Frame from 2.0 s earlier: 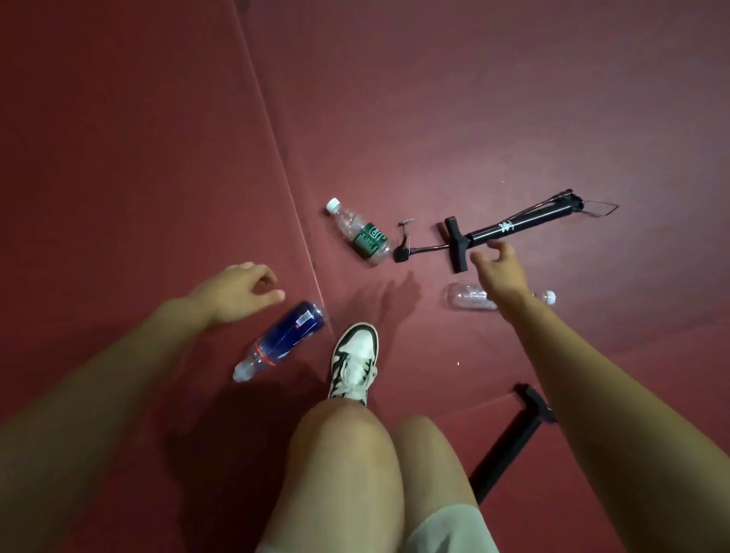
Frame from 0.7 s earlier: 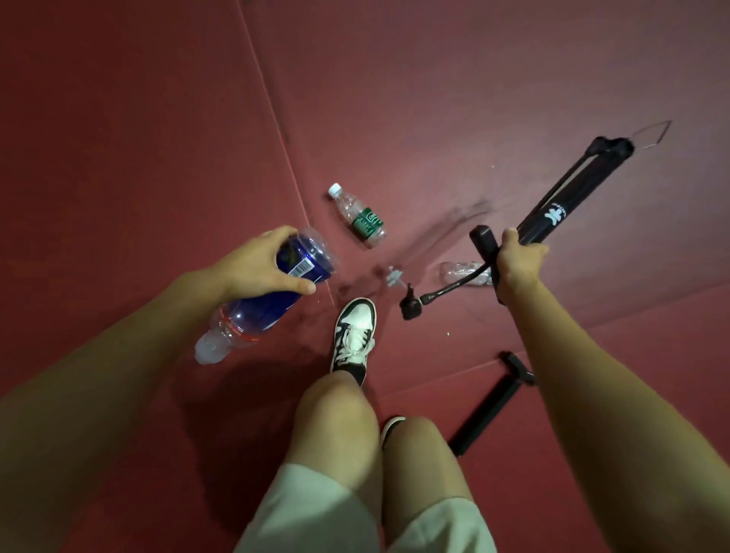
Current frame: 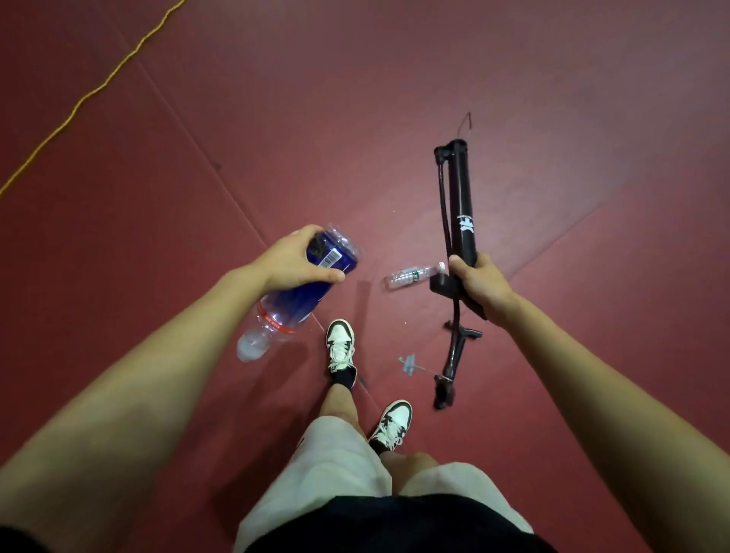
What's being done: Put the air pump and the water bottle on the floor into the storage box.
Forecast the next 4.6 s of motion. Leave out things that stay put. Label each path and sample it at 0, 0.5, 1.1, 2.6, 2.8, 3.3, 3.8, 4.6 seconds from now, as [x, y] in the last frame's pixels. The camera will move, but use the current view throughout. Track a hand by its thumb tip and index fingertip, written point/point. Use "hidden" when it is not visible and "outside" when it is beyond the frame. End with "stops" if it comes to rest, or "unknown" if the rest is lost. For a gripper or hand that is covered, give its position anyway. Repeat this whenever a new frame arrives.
clear bottle with blue label: [298, 296] [377, 331] [445, 456] outside outside outside outside outside
black air pump with hose: [464, 219] [549, 324] outside hidden hidden hidden hidden outside
left hand: [346, 280]/[331, 242] [441, 336]/[438, 287] outside/[546, 501] unknown
right hand: [449, 258]/[454, 262] [542, 379]/[541, 372] outside outside unknown

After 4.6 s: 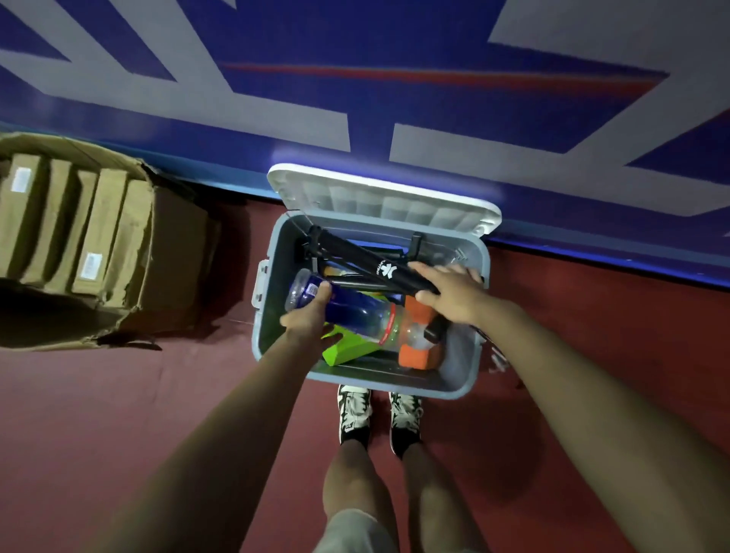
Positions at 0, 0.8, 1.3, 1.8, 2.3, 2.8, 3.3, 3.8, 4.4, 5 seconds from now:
black air pump with hose: [379, 267] [377, 278] [400, 278] [388, 281] [373, 279] [381, 288] [381, 288] [381, 288] [381, 288] hidden
left hand: [330, 279]/[315, 302] [343, 290]/[347, 304] [413, 285]/[417, 267] [440, 288]/[440, 281] [439, 285]/[435, 264] [413, 292]/[417, 288] [353, 470]/[350, 459] outside outside outside
right hand: [418, 290]/[414, 261] [453, 328]/[436, 330] [484, 319]/[489, 313] [473, 329]/[481, 323] [450, 344]/[444, 342] [470, 344]/[458, 344] [475, 469]/[456, 461] outside outside outside

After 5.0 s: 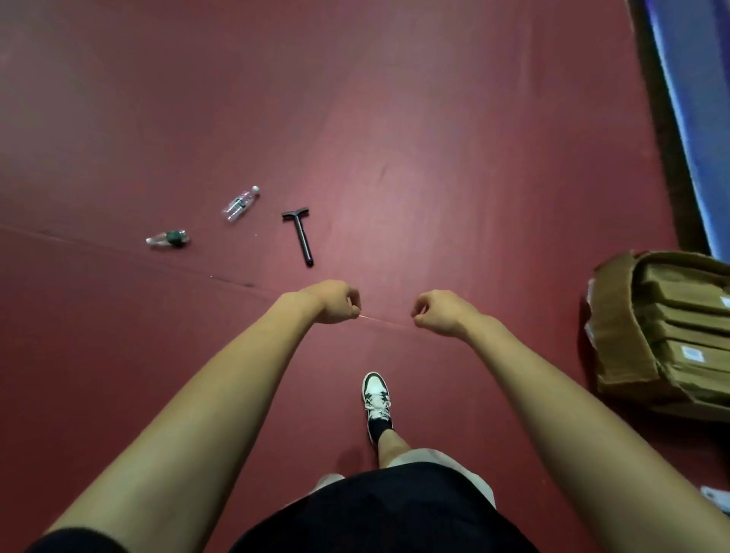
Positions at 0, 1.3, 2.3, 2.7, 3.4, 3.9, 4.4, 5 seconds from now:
small clear bottle with wide green label: [170, 238] [170, 238] [170, 238] [166, 236] [170, 225] [180, 223] [186, 221] [171, 188]
tall clear bottle with narrow green label: [241, 204] [241, 204] [241, 204] [241, 204] [241, 204] [241, 204] [243, 211] [209, 195]
black T-handle air pump without hose: [302, 237] [302, 237] [302, 237] [305, 234] [239, 202] [262, 194] [263, 202] [241, 195]
left hand: [352, 309]/[356, 311] [133, 154]/[138, 155] [185, 216]/[181, 218] [186, 230]/[181, 234] [182, 229]/[159, 222] [189, 232]/[173, 218] [193, 229]/[179, 216] [165, 191]/[175, 187]
right hand: [420, 320]/[412, 322] [247, 155]/[249, 163] [267, 214]/[275, 214] [294, 230]/[306, 223] [233, 188]/[248, 188] [248, 180]/[265, 182] [251, 192]/[260, 193] [231, 177]/[239, 183]

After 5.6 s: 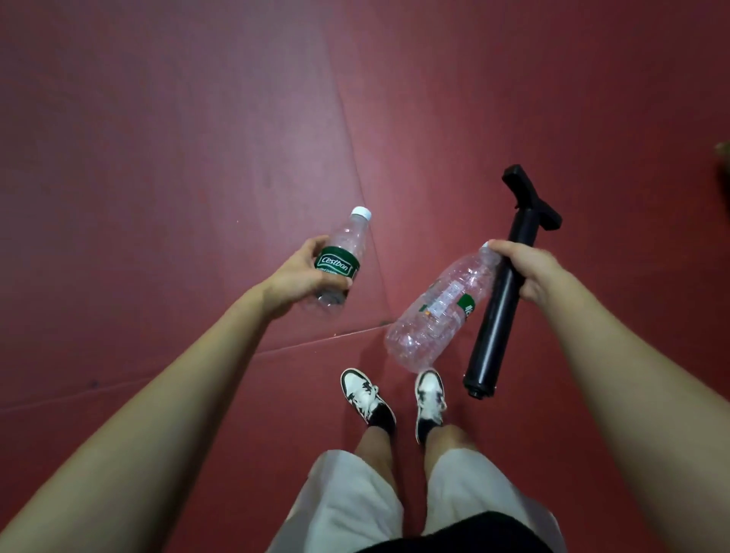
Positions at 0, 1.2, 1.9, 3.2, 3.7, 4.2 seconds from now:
small clear bottle with wide green label: [340, 258] outside hidden outside outside outside
tall clear bottle with narrow green label: [443, 307] outside outside hidden hidden outside
black T-handle air pump without hose: [505, 292] outside outside hidden hidden outside
left hand: [352, 288]/[337, 244] outside unknown
right hand: [481, 244]/[491, 249] outside outside unknown

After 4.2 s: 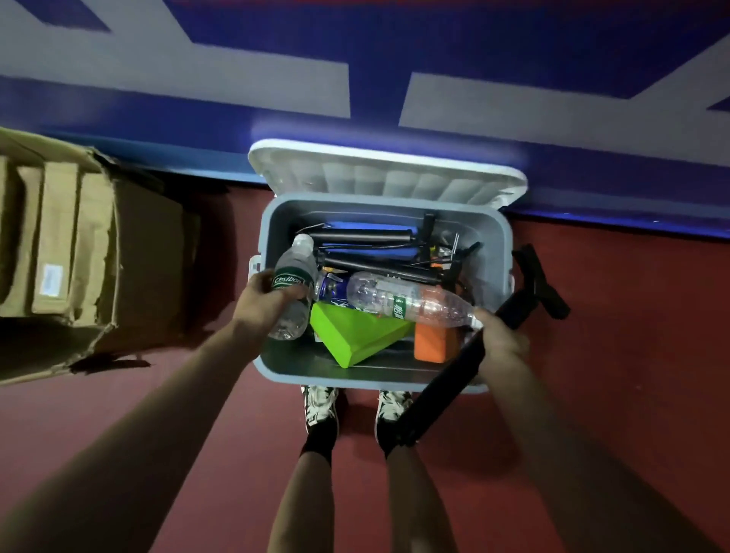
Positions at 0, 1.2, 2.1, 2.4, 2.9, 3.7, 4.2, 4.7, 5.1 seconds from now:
tall clear bottle with narrow green label: [408, 301] [392, 290] [392, 290] [392, 290] [392, 290] hidden hidden hidden hidden
black T-handle air pump without hose: [472, 357] [400, 330] [377, 324] [377, 324] [377, 324] hidden hidden hidden hidden
white plastic storage box lid: [388, 176] [388, 176] [385, 177] [385, 181] [409, 192] [383, 303] [387, 305] [389, 334] [387, 333]
left hand: [305, 292]/[281, 274] [292, 273]/[312, 288] [349, 164]/[344, 135] [352, 170]/[347, 154] [362, 192]/[356, 171] [333, 372]/[331, 354] [271, 324]/[253, 304] [264, 347]/[250, 322] [263, 343]/[253, 316]
right hand: [465, 304]/[476, 318] [356, 339]/[349, 306] [462, 177]/[469, 157] [459, 183]/[462, 174] [478, 217]/[480, 184] [458, 388]/[458, 367] [499, 328]/[519, 312] [499, 359]/[513, 335] [483, 339]/[502, 316]

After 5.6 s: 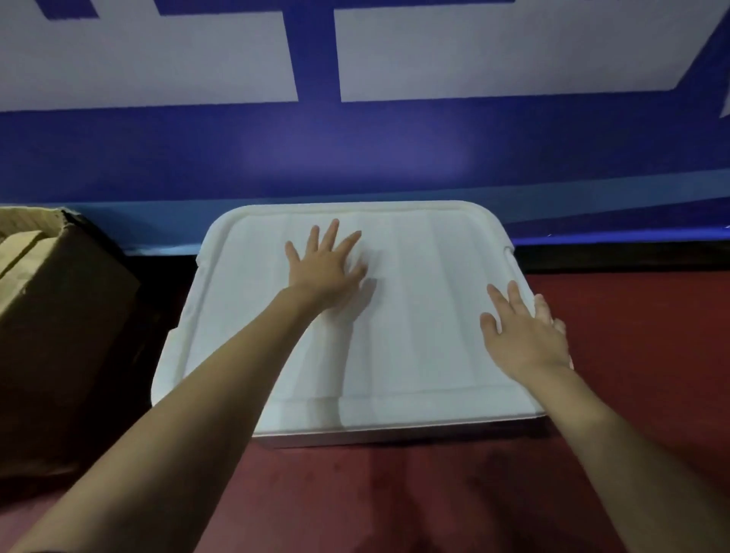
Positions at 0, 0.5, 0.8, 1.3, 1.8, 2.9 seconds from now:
white plastic storage box lid: [363, 314] [357, 292] stops
left hand: [372, 258]/[358, 226] [391, 270]/[378, 240] [391, 272]/[380, 241] [398, 264]/[379, 236] [443, 279]/[411, 243] [192, 318]/[188, 338]
right hand: [487, 312]/[493, 282] [479, 288]/[495, 259] [465, 255]/[478, 235] [508, 254]/[529, 237] [507, 285]/[529, 281] [275, 286]/[279, 258]

